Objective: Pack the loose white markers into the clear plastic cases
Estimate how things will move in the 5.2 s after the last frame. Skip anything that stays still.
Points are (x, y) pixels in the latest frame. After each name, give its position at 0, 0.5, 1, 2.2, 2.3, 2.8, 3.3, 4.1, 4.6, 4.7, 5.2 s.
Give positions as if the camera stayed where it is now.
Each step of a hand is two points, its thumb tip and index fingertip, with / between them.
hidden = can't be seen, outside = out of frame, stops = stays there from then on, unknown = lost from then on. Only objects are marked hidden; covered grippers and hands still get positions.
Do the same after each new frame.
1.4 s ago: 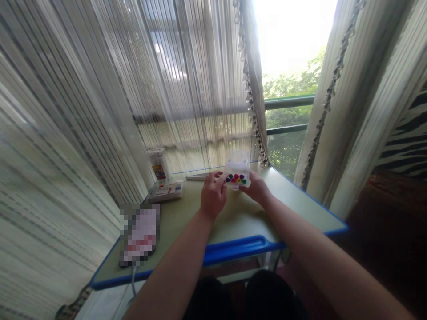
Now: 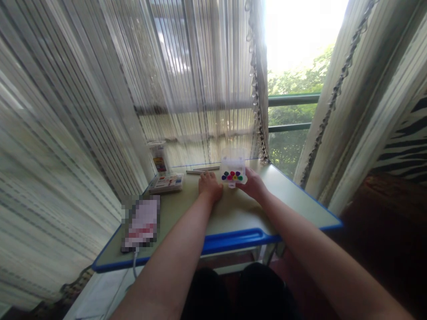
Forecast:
white marker with green end: (196, 173) (202, 174) (203, 179) (213, 158) (214, 159) (231, 165) stops
left hand: (222, 183)/(212, 172) (218, 181)/(218, 177) (221, 181)/(221, 182) (198, 154)/(198, 148) (201, 155)/(200, 149) (231, 167)/(231, 161) (215, 168)/(220, 163) (220, 181)/(216, 174) (223, 180)/(217, 178) stops
right hand: (236, 183)/(237, 170) (235, 181)/(237, 168) (240, 179)/(242, 166) stops

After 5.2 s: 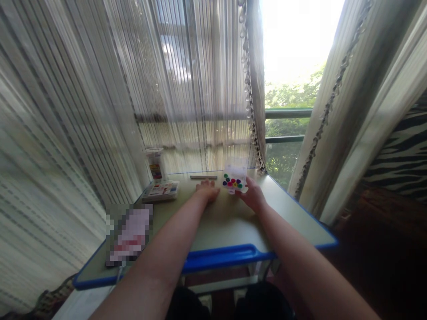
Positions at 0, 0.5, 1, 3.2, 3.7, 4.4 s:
white marker with turquoise end: (204, 178) (204, 178) (203, 184) (233, 178) (239, 185) (238, 181)
left hand: (218, 188)/(212, 184) (215, 183)/(209, 177) (211, 184)/(211, 184) (238, 181)/(237, 177) (241, 185)/(242, 177) (240, 183)/(237, 172)

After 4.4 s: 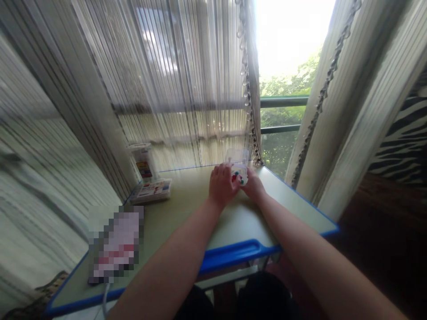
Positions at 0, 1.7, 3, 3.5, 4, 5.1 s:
clear plastic marker case with hinged lid: (240, 173) (241, 174) (233, 174) (232, 177) (233, 177) (237, 174)
left hand: (238, 176)/(235, 165) (246, 187)/(234, 158) unknown

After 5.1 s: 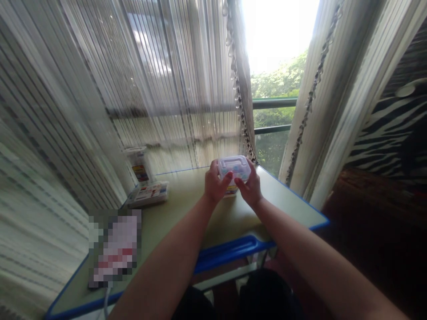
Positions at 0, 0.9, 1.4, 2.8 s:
left hand: (233, 171)/(226, 167) (231, 170)/(226, 165) (225, 163)/(218, 152) (225, 155)/(231, 156)
right hand: (235, 178)/(243, 158) (233, 176)/(242, 158) (232, 178)/(239, 156) (234, 166)/(236, 155)

